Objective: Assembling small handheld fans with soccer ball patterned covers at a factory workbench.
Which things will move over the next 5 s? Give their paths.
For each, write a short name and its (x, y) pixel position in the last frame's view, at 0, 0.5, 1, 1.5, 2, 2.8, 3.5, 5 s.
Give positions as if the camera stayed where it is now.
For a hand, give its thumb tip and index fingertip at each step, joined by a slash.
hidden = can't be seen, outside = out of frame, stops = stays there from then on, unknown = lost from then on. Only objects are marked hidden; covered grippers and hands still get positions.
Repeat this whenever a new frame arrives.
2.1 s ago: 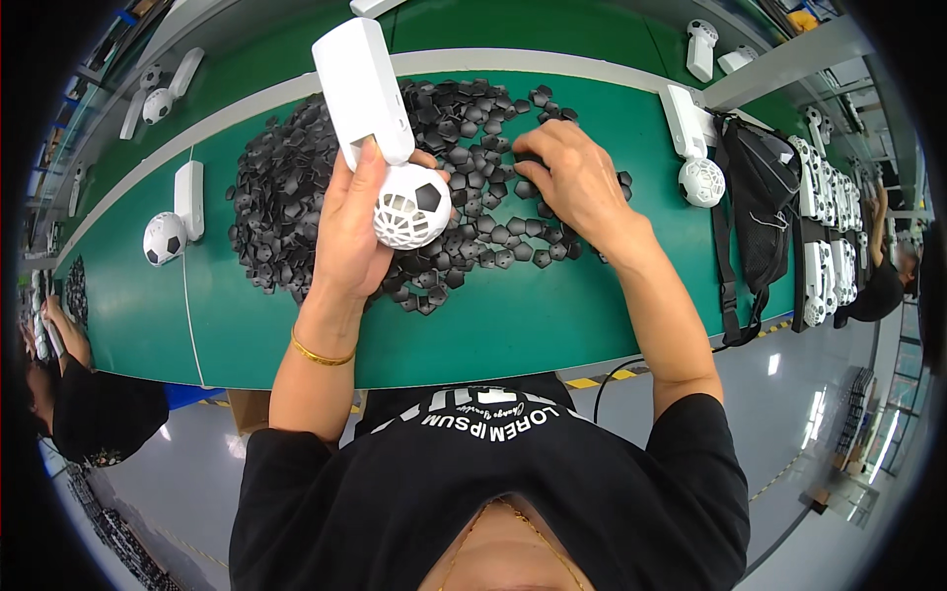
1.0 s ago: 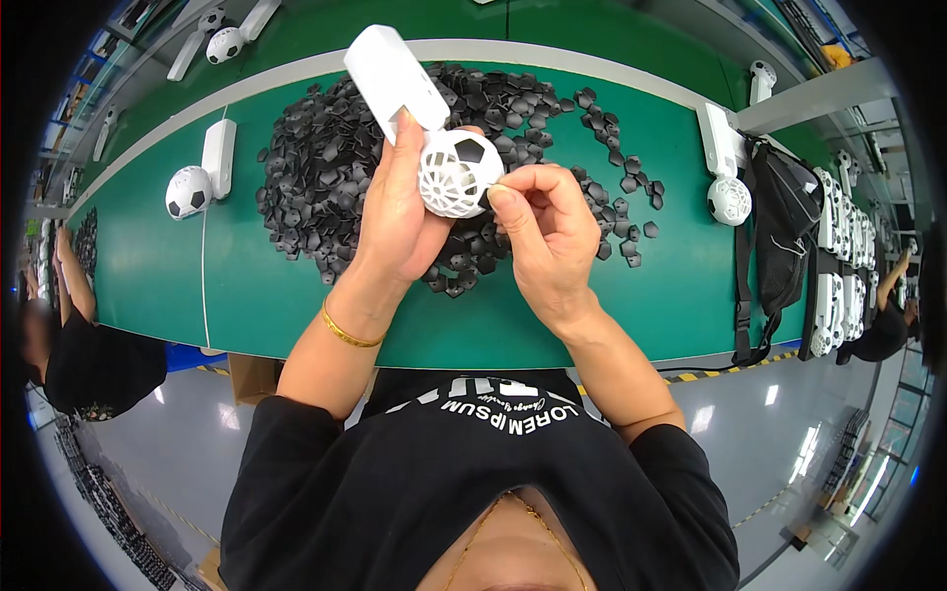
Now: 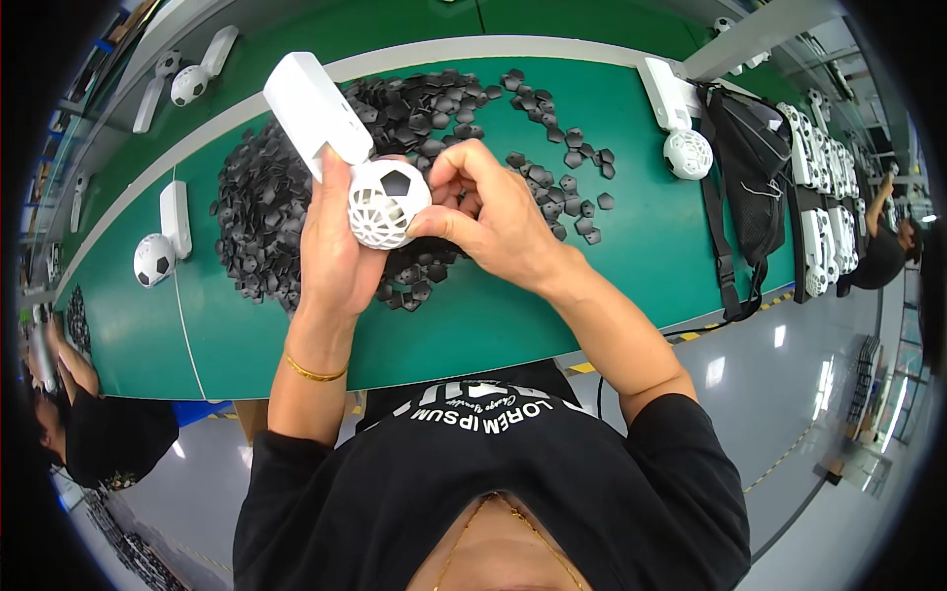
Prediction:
white soccer-ball handheld fan: (348, 151) (332, 152) (335, 142) (376, 131) (381, 132) (383, 135) (463, 259) (420, 214)
black pentagon piece: (416, 226) (394, 201) (406, 138) (447, 108) (447, 107) (409, 102) hidden hidden
black pentagon piece: hidden hidden (495, 142) (445, 171) (450, 166) (433, 158) hidden hidden
left hand: (325, 155)/(371, 131) (304, 149)/(349, 125) (304, 123)/(350, 102) (344, 106)/(401, 94) (338, 108)/(391, 95) (315, 125)/(375, 91) (463, 295)/(463, 147) (465, 188)/(402, 102)
right hand: (415, 222)/(438, 182) (525, 164)/(520, 151) (508, 132)/(503, 132) (453, 176)/(473, 167) (460, 157)/(489, 155) (426, 167)/(477, 91) (496, 242)/(460, 187) (453, 161)/(461, 148)

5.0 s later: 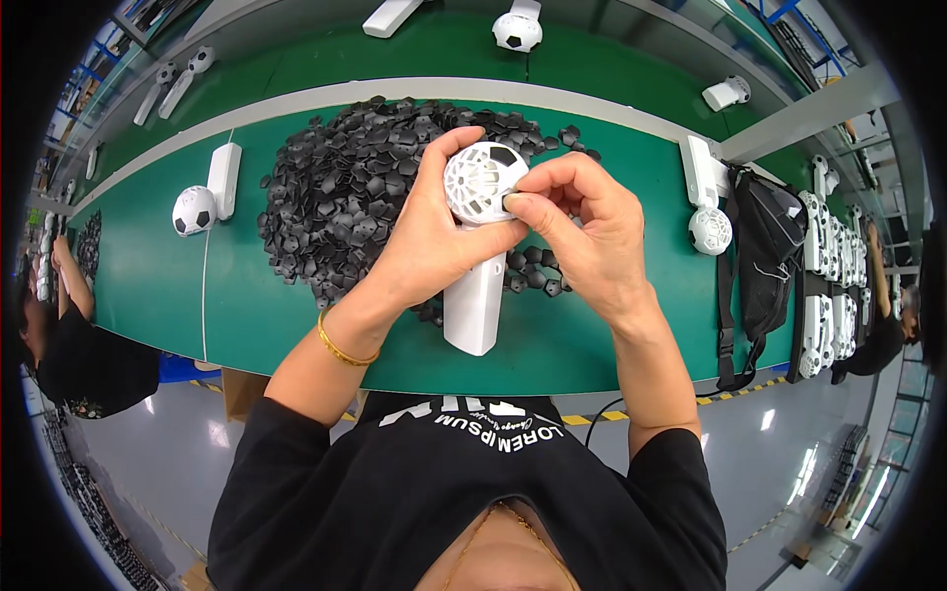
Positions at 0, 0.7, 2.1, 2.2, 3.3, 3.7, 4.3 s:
white soccer-ball handheld fan: (479, 236) (443, 127) (420, 48) (420, 48) (420, 48) (420, 48) hidden
white soccer-ball handheld fan: (519, 25) (519, 25) (539, 169) (538, 169) (538, 195) (542, 196) (516, 180)
black pentagon piece: (511, 201) (481, 108) hidden hidden hidden hidden hidden
black pentagon piece: hidden hidden hidden hidden (540, 265) (532, 266) (519, 236)
left hand: (518, 224)/(476, 133) (483, 134)/(466, 46) (531, 185)/(542, 159) (530, 189)/(540, 162) (532, 212)/(535, 183) (532, 224)/(530, 189) (509, 193)/(525, 181)
right hand: (516, 198)/(524, 188) (491, 104)/(499, 59) (636, 258)/(641, 240) (632, 263)/(637, 246) (546, 259)/(551, 249) (534, 263)/(548, 252) (616, 247)/(620, 235)

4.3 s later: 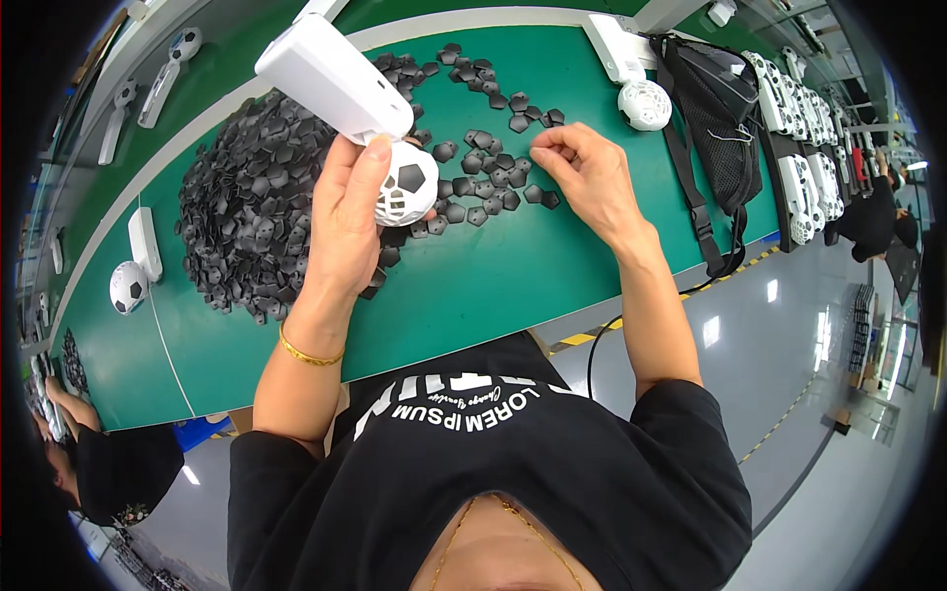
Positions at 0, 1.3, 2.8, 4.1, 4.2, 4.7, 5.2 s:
white soccer-ball handheld fan: (360, 121) (364, 118) (351, 151) (340, 146) (337, 146) (391, 167) (377, 198)
black pentagon piece: (410, 177) (423, 153) (406, 139) hidden hidden hidden hidden
black pentagon piece: hidden (453, 197) (441, 181) (423, 117) (418, 116) (447, 154) hidden
black pentagon piece: hidden hidden (529, 195) (431, 172) (427, 173) (448, 218) hidden
left hand: (377, 137)/(400, 118) (379, 121)/(404, 112) (371, 128)/(402, 122) (331, 108)/(399, 99) (322, 110)/(395, 97) (373, 244)/(441, 217) (419, 229)/(371, 82)
right hand: (538, 152)/(540, 138) (469, 192)/(474, 186) (551, 207)/(551, 189) (426, 176)/(456, 154) (434, 161)/(471, 122) (438, 234)/(433, 104) (527, 156)/(515, 125)

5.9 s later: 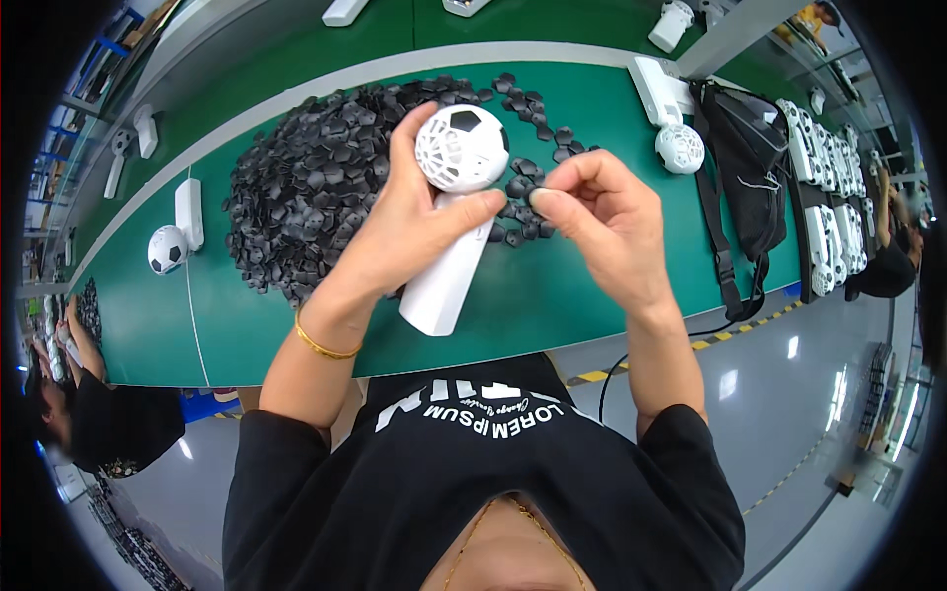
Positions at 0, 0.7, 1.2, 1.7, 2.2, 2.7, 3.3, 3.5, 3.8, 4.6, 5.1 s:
white soccer-ball handheld fan: (456, 210) (436, 177) (317, 10) outside hidden hidden hidden hidden hidden hidden hidden
white soccer-ball handheld fan: (399, 1) (399, 1) outside outside (516, 100) (396, 142) (388, 146) (389, 143) (401, 131) (433, 133) (440, 139)
black pentagon piece: (536, 194) (458, 131) hidden hidden hidden hidden hidden hidden hidden hidden hidden
black pentagon piece: hidden hidden hidden hidden hidden hidden (499, 226) (497, 219) (473, 207) (468, 208) (461, 214)
left hand: (498, 197)/(435, 111) (475, 167)/(421, 75) (330, 10)/outside (342, 17)/outside (454, 123)/(489, 53) (370, 139)/(413, 137) (372, 146)/(404, 133) (378, 144)/(406, 132) (395, 136)/(421, 125) (440, 154)/(446, 142) (445, 158)/(449, 150)
right hand: (536, 196)/(548, 190) (455, 127)/(464, 68) outside outside (628, 58)/(545, 71) (516, 227)/(516, 212) (509, 230)/(510, 218) (501, 228)/(509, 223) (484, 207)/(486, 196) (477, 208)/(475, 194) (465, 207)/(477, 195)

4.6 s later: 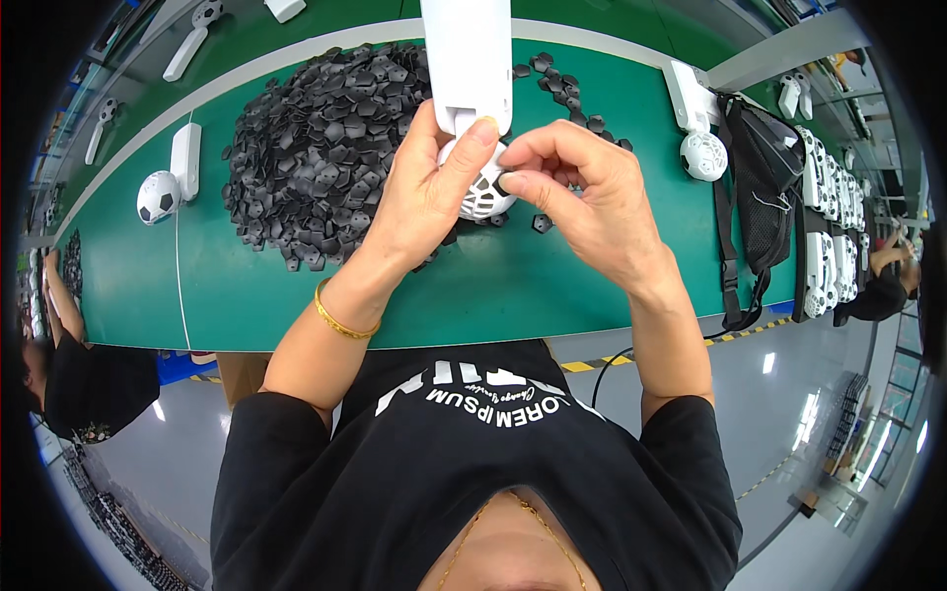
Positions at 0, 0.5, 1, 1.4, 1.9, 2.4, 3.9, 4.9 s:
white soccer-ball handheld fan: (471, 100) (476, 109) (453, 106) (458, 120) (458, 117) (426, 111) (346, 95) (370, 99)
black pentagon piece: (503, 183) (496, 188) (499, 172) (497, 174) (499, 166) (487, 146) (396, 116) (422, 105)
left hand: (486, 121)/(484, 112) (489, 127)/(486, 121) (463, 115)/(471, 108) (471, 124)/(468, 109) (484, 126)/(469, 108) (458, 107)/(469, 101) (347, 93)/(385, 90) (379, 82)/(407, 82)
right hand: (513, 184)/(513, 170) (501, 181)/(515, 171) (494, 170)/(517, 175) (494, 164)/(516, 152) (534, 225)/(543, 205) (560, 216)/(559, 201) (510, 232)/(506, 221) (517, 243)/(506, 218)

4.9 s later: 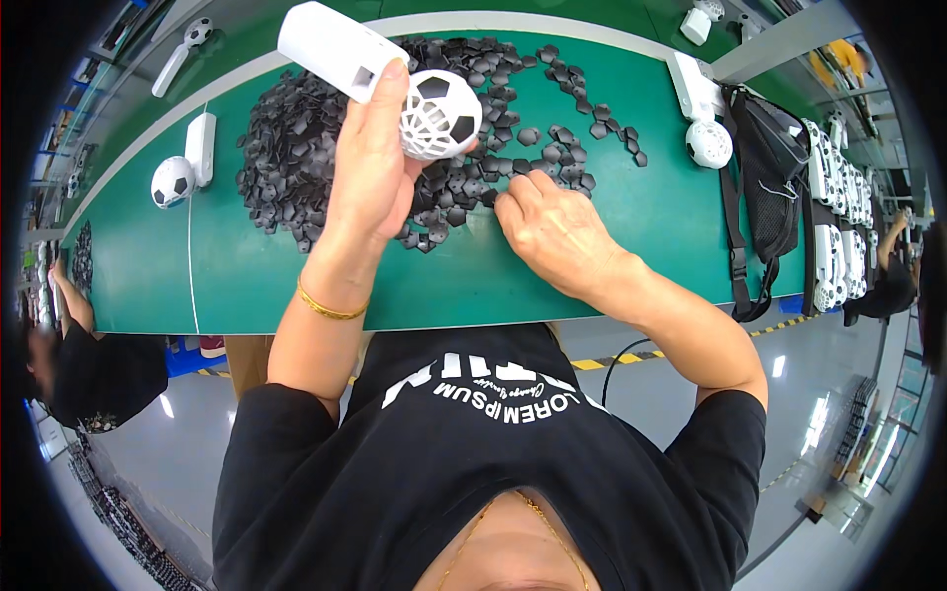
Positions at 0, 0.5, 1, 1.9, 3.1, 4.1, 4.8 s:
white soccer-ball handheld fan: (382, 80) (424, 69) (436, 70) (474, 152) (472, 124) outside hidden
white soccer-ball handheld fan: outside outside outside outside outside (687, 9) (582, 7)
black pentagon piece: (490, 197) (502, 157) (510, 120) hidden hidden hidden hidden
left hand: (391, 65)/(417, 67) (426, 47)/(477, 55) (434, 47)/(498, 53) (541, 163)/(517, 40) (512, 90)/(457, 25) outside (576, 5)/outside
right hand: (526, 225)/(515, 201) (506, 157)/(514, 144) (507, 126)/(529, 117) (532, 111)/(494, 78) (503, 64)/(509, 60) (701, 34)/(716, 26) (653, 48)/outside

